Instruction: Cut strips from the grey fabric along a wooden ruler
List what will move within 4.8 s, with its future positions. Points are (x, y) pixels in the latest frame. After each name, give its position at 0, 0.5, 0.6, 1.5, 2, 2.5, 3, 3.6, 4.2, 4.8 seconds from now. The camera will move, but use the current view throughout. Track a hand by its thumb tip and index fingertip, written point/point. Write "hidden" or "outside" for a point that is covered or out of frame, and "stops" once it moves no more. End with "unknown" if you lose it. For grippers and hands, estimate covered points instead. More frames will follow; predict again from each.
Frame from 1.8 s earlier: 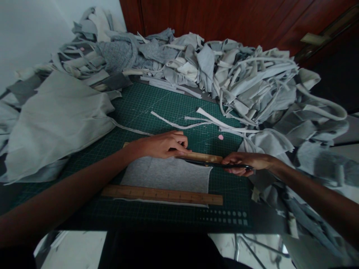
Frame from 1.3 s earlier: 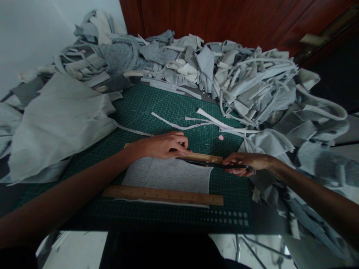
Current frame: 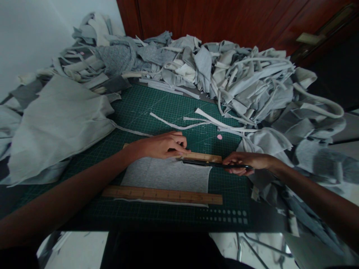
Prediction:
black scissors: (213, 164) (213, 164) (213, 164) (213, 164) (213, 164) (213, 164) (213, 164) (213, 164) (209, 163) (205, 162)
right hand: (231, 169)/(233, 171) (230, 168)/(233, 172) (230, 168)/(233, 171) (229, 169)/(232, 171) (228, 167)/(233, 171) (228, 168)/(233, 171) (228, 167)/(233, 170) (231, 169)/(233, 172) (227, 173)/(231, 169) (219, 171)/(225, 167)

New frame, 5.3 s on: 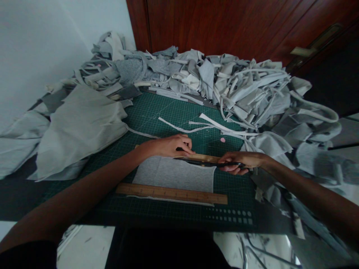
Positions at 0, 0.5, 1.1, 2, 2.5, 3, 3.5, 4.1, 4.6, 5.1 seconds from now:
black scissors: (209, 163) (206, 162) (200, 162) (200, 162) (199, 163) (199, 163) (194, 162) (194, 162) (194, 162) (187, 161)
left hand: (190, 157)/(195, 160) (189, 157)/(189, 161) (189, 158)/(191, 160) (189, 157)/(190, 161) (188, 158)/(193, 160) (188, 158)/(192, 161) (185, 159)/(190, 162) (182, 161)/(179, 162) (182, 158)/(183, 161) (182, 157)/(184, 161)
right hand: (224, 167)/(230, 169) (222, 170)/(228, 167) (214, 167)/(221, 166) (216, 167)/(221, 166) (214, 167)/(220, 166) (214, 168)/(220, 166) (209, 171)/(216, 167) (208, 170)/(216, 168) (207, 169)/(216, 168) (202, 169)/(209, 166)

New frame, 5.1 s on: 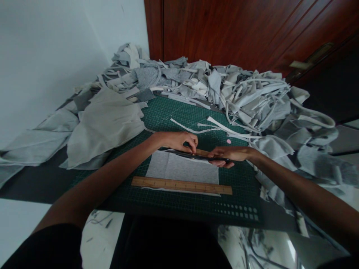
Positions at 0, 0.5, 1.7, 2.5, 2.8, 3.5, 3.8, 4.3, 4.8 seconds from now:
black scissors: (197, 157) (198, 156) (193, 156) (187, 155) (187, 155) (182, 155) stops
left hand: (193, 154)/(194, 158) (188, 149)/(191, 152) (177, 151)/(175, 153) stops
right hand: (211, 164)/(218, 162) (210, 165)/(217, 164) (207, 168)/(214, 165) (202, 167)/(201, 159) (202, 165)/(199, 158) (196, 168)/(192, 161) (193, 168)/(187, 157) (193, 167)/(191, 159) (195, 165)/(193, 160)

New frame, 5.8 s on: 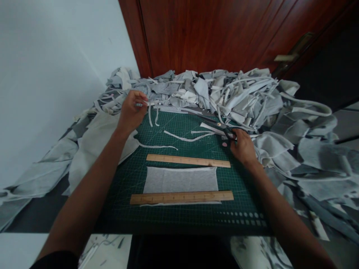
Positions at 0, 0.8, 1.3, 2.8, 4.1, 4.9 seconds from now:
black scissors: (220, 126) (241, 132) stops
light wooden ruler: (188, 161) (185, 161) (186, 164) (175, 182) (180, 163) (184, 163)
thin grey fabric strip: (150, 109) (155, 120) stops
left hand: (149, 103)/(145, 99) (187, 163)/(188, 160) (186, 164)/(188, 167) (181, 204)/(188, 196) (167, 175)/(176, 168) (180, 177)/(183, 164)
right hand: (233, 140)/(229, 130) (243, 137)/(235, 135) (212, 159)/(207, 154) (205, 187)/(202, 180) (203, 167)/(198, 163) (223, 144)/(222, 145)

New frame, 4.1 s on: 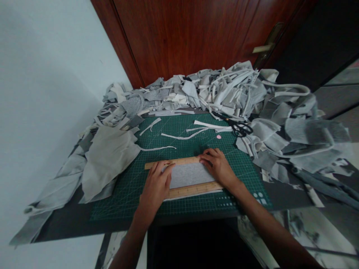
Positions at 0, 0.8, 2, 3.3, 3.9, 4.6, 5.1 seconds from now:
pink tailor's chalk: (219, 137) (218, 137) (194, 163) (210, 160) (211, 160) (181, 164) (205, 161)
left hand: (168, 172)/(177, 165) (181, 173)/(182, 161) (182, 173)/(183, 161) (182, 174)/(182, 161) (182, 173)/(179, 159) (180, 173)/(179, 163) (179, 174)/(180, 163)
right hand: (201, 160)/(196, 158) (217, 137)/(217, 138) (194, 163)/(192, 164) (211, 160)/(208, 161) (211, 160)/(208, 160) (180, 165)/(180, 165) (205, 161)/(204, 162)

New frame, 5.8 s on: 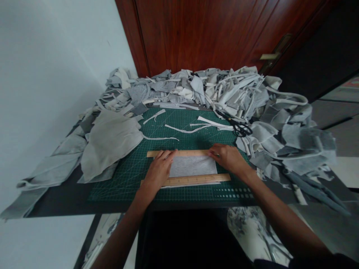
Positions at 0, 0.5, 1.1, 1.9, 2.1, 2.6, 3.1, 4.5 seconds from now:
pink tailor's chalk: (211, 153) (174, 155) (186, 157) (169, 157) (168, 157) (169, 158) (181, 156) (164, 158)
left hand: (170, 161)/(180, 151) (172, 160)/(171, 153) (167, 159)/(173, 152) (169, 165)/(169, 151) (169, 164)/(169, 151) (170, 164)/(171, 154) (170, 165)/(170, 155) (162, 166)/(160, 153)
right hand: (210, 153)/(210, 156) (174, 157)/(173, 158) (187, 157)/(185, 158) (168, 157)/(167, 157) (168, 157)/(167, 157) (168, 157)/(167, 157) (181, 156)/(180, 158) (165, 158)/(164, 159)

